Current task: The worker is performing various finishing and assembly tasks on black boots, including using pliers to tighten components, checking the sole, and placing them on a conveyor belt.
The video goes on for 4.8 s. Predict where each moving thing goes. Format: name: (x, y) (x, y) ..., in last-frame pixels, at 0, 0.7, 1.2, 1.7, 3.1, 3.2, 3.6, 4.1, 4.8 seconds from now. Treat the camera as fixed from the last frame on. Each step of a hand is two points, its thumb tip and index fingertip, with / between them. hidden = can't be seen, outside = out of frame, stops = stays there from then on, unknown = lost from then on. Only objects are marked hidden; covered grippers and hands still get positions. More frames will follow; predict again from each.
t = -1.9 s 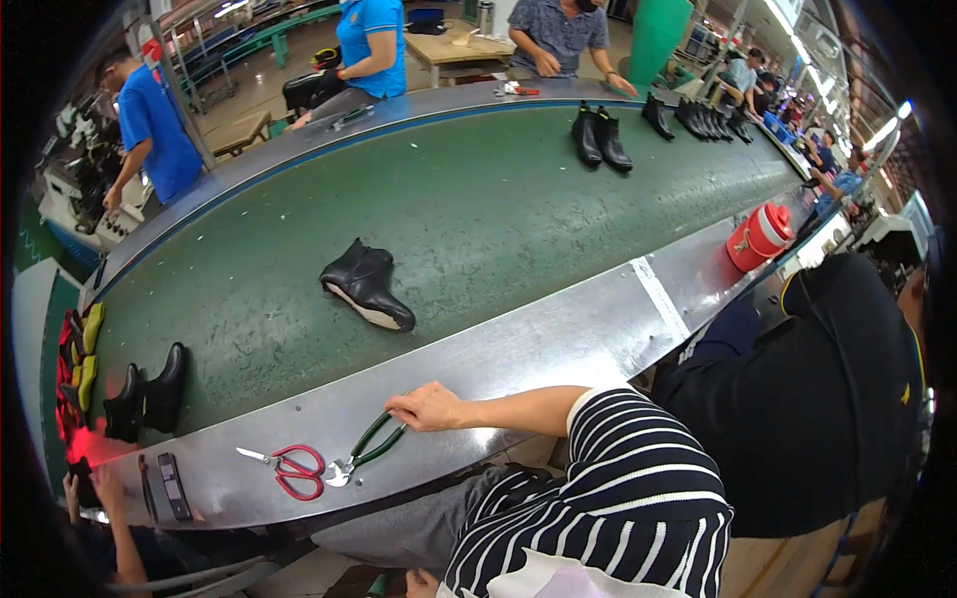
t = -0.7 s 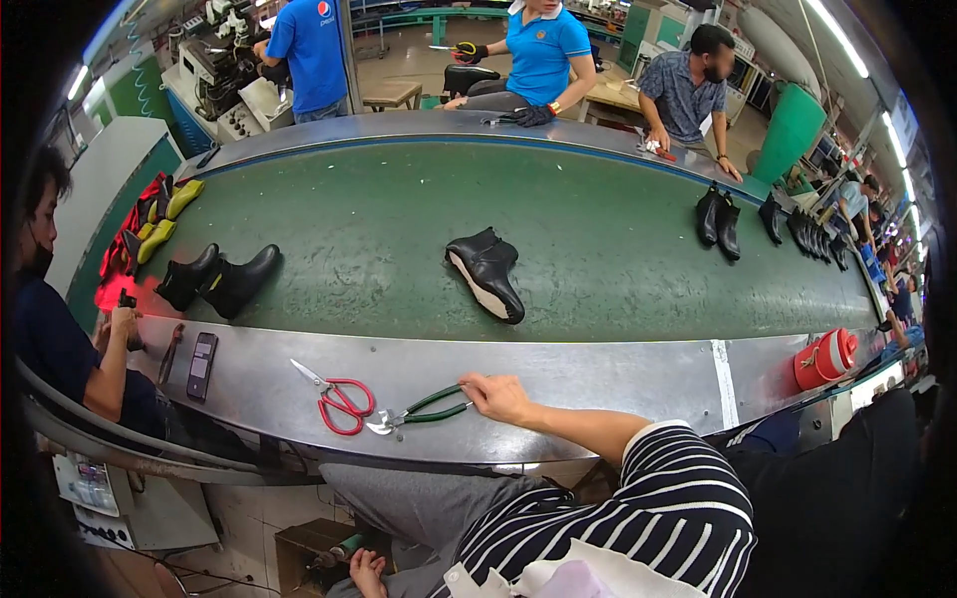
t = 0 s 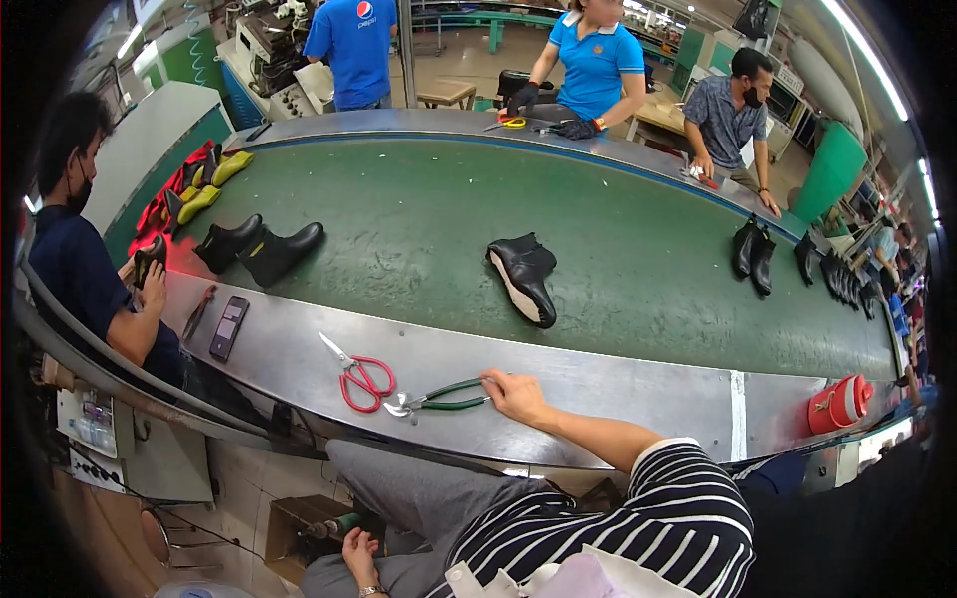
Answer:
left hand: (362, 532)/(358, 527) (359, 532)/(357, 528) (382, 530)/(371, 525) (386, 526)/(374, 521) (392, 501)/(390, 500) stops
right hand: (489, 384)/(488, 376) (487, 384)/(485, 377) (502, 379)/(499, 373) (505, 376)/(502, 370) (508, 363)/(508, 354) stops

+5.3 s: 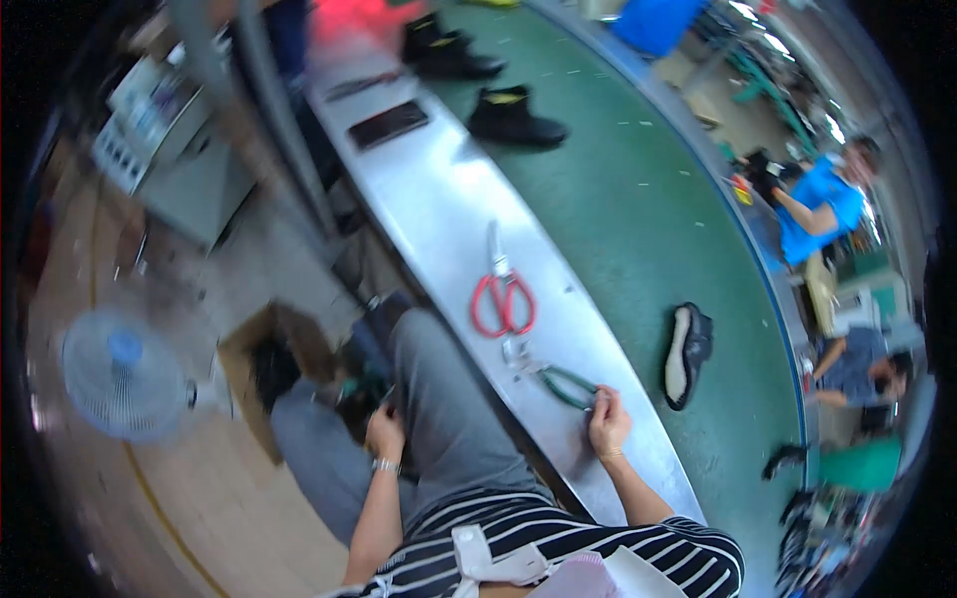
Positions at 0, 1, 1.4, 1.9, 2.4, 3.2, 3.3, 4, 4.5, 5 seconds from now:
green-handled pliers: (550, 377) (550, 377) (550, 377) (550, 377) (550, 377) (550, 377) (550, 377) (550, 377) (541, 363) (458, 415)
black ankle boot: (513, 121) (513, 121) (513, 121) (513, 121) (513, 121) (529, 133) (542, 132) (375, 376) (298, 470) (350, 441)
left hand: (393, 411)/(388, 406) (387, 363)/(382, 352) (354, 378)/(344, 369) (339, 398)/(324, 392) (345, 403)/(330, 398) (375, 451)/(366, 440) (373, 453)/(364, 441) (405, 460)/(343, 335) (294, 492)/(291, 465) (336, 435)/(326, 406)
right hand: (601, 395)/(600, 389) (577, 392)/(582, 386) (730, 396)/(746, 394) (886, 439)/(890, 444) (895, 421)/(896, 420) (483, 111)/(502, 106) (499, 108)/(513, 112) (364, 258)/(387, 288) (550, 376)/(564, 344) (475, 426)/(465, 398)

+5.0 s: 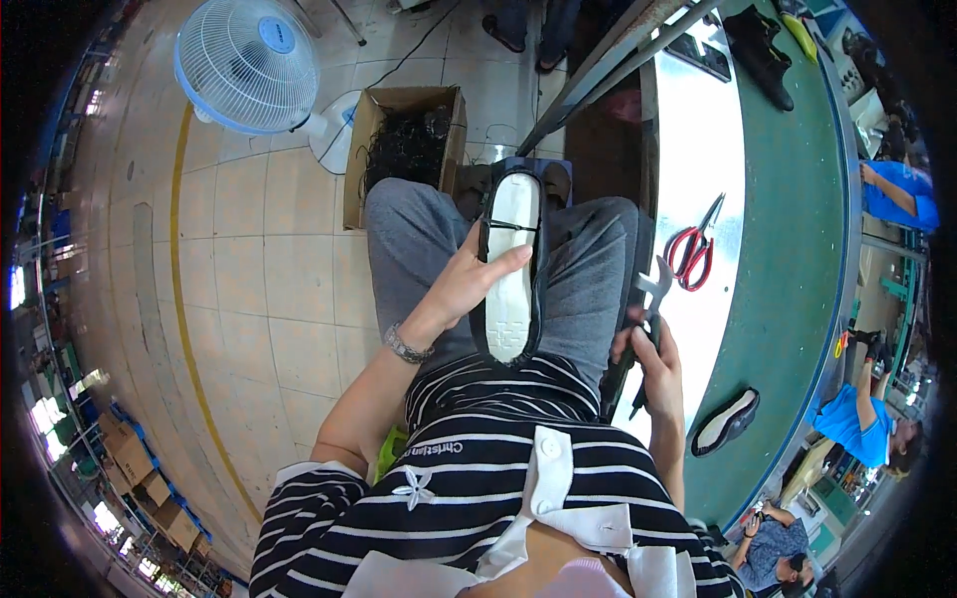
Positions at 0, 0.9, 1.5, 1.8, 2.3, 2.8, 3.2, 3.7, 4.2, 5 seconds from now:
green-handled pliers: (653, 317) (511, 187) (434, 111) (361, 62) (531, 183) (710, 337) (655, 363) (655, 363) (655, 363) (698, 329)
red-handled scissors: (694, 248) (694, 248) (694, 248) (694, 248) (694, 248) (694, 248) (681, 259) (571, 341) (645, 337) (700, 238)
black ankle boot: (511, 263) (513, 267) (516, 268) (519, 269) (517, 270) (506, 267) (512, 267) (524, 265) (523, 269) (543, 263)
left hand: (528, 252)/(511, 217) (521, 194)/(526, 166) (524, 190)/(527, 169) (521, 192)/(525, 166) (513, 200)/(520, 169) (514, 178)/(518, 163) (509, 237)/(492, 200) (503, 255)/(488, 221) (529, 230)/(527, 215) (484, 175)/(463, 125)
right hand: (638, 331)/(634, 303) (560, 266)/(573, 207) (570, 230)/(584, 154) (575, 220)/(597, 148) (584, 248)/(581, 182) (674, 328)/(697, 311) (674, 276)/(673, 269) (589, 339)/(550, 365) (628, 309)/(628, 324) (670, 328)/(702, 320)

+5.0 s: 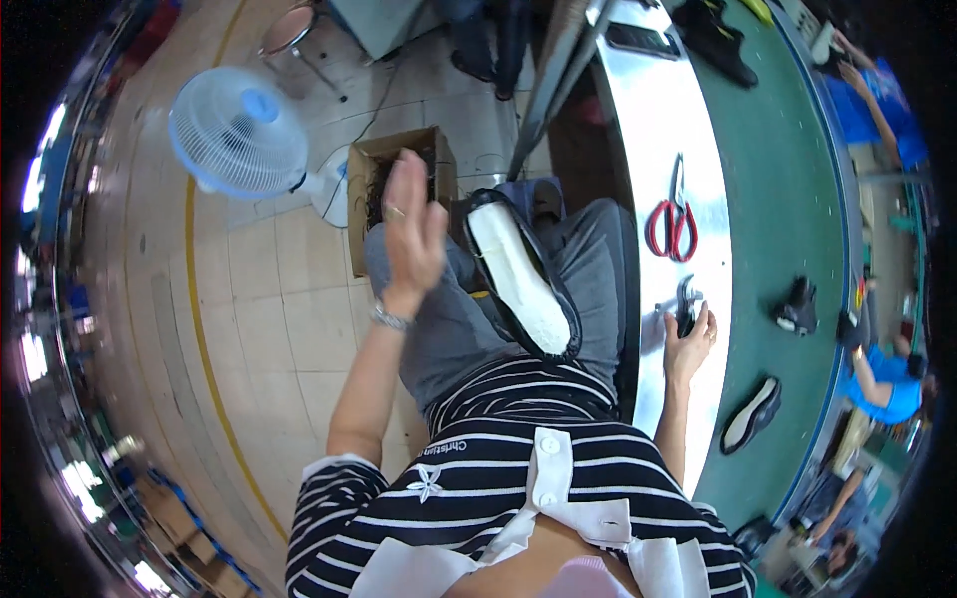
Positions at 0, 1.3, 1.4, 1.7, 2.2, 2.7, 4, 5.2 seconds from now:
green-handled pliers: (688, 306) (633, 233) (634, 231) (635, 223) (612, 164) (608, 206) (532, 216) (476, 228)
black ankle boot: (520, 275) (555, 211) (555, 211) (555, 214) (548, 208) stops
left hand: (449, 206)/(422, 165) (562, 239)/(560, 171) (563, 240)/(565, 175) (562, 247)/(567, 190) (560, 235)/(563, 194) (561, 232)/(564, 193) (569, 233)/(569, 206) (524, 248)/(487, 174)
right hand: (674, 315)/(704, 299) (609, 248)/(606, 201) (610, 254)/(611, 205) (614, 259)/(620, 205) (622, 203)/(623, 156) (627, 213)/(632, 164) (597, 242)/(593, 183) (547, 240)/(550, 179)

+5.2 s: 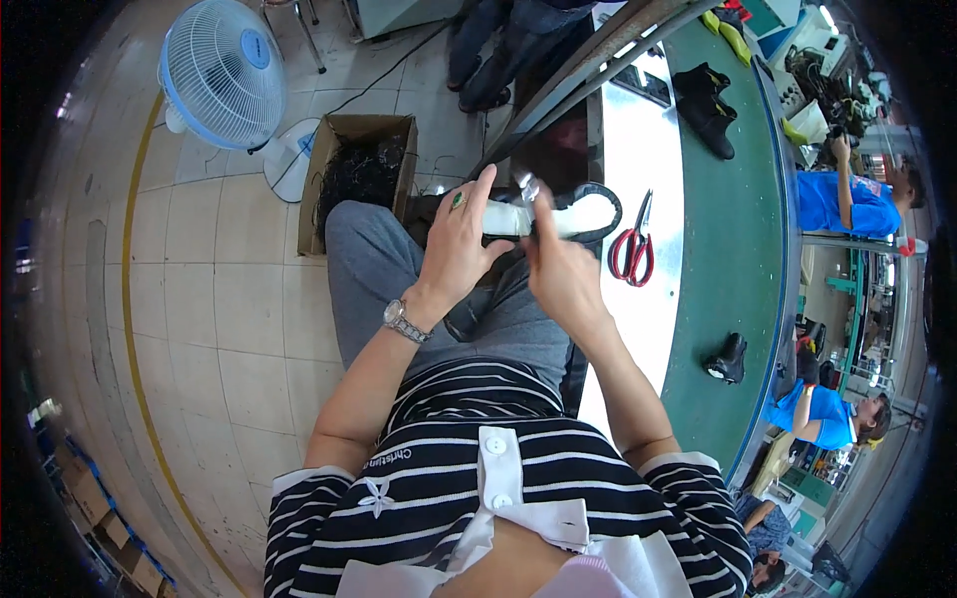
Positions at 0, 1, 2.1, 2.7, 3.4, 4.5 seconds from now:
green-handled pliers: (535, 209) (496, 289) (489, 219) (484, 241) (473, 278) (457, 306)
black ankle boot: (531, 218) (470, 284) (474, 287) (475, 282) (480, 280) (482, 277)
left hand: (505, 249)/(490, 171) (438, 286)/(436, 287) (472, 241)/(464, 211) (479, 271)/(465, 225) (471, 292)/(456, 245) (481, 348)/(464, 267)
right hand: (531, 244)/(547, 188) (518, 320)/(490, 267) (527, 239)/(482, 195) (520, 261)/(474, 218) (495, 301)/(451, 254) (498, 321)/(448, 282)

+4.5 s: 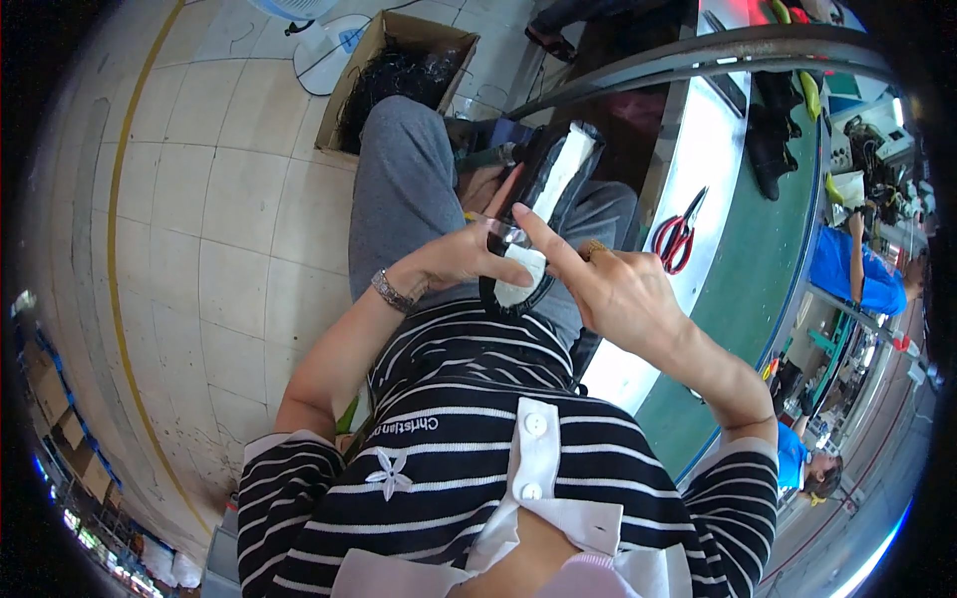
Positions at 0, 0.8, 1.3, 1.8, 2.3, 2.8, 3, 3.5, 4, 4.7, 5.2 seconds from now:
green-handled pliers: (526, 242) (634, 249) (635, 309) (630, 318) (630, 318) (630, 318) (630, 318) (630, 318) (631, 320) (632, 323) (631, 241)
black ankle boot: (541, 218) (540, 225) (609, 222) (657, 253) (730, 364) (702, 370) stops
black ankle boot: (769, 161) (769, 161) (769, 161) (769, 161) (769, 161) (769, 161) (764, 179) (786, 221) (642, 246) (525, 230) (538, 215)
left hand: (526, 294)/(522, 201) (565, 227)/(535, 162) (566, 299)/(599, 159) (641, 303)/(648, 237) (580, 308)/(601, 254) (536, 309)/(561, 281) (534, 304)/(557, 277) (609, 277)/(621, 230) (587, 309)/(623, 208) (554, 207)/(525, 182) (571, 190)/(539, 161)
right hand: (562, 272)/(528, 213) (610, 278)/(639, 230) (623, 331)/(646, 306) (623, 345)/(672, 292) (703, 363)/(714, 371) (749, 156)/(773, 164) (757, 145)/(768, 155) (819, 231)/(807, 240) (701, 221)/(693, 201) (634, 324)/(626, 313) (625, 260)/(624, 205)

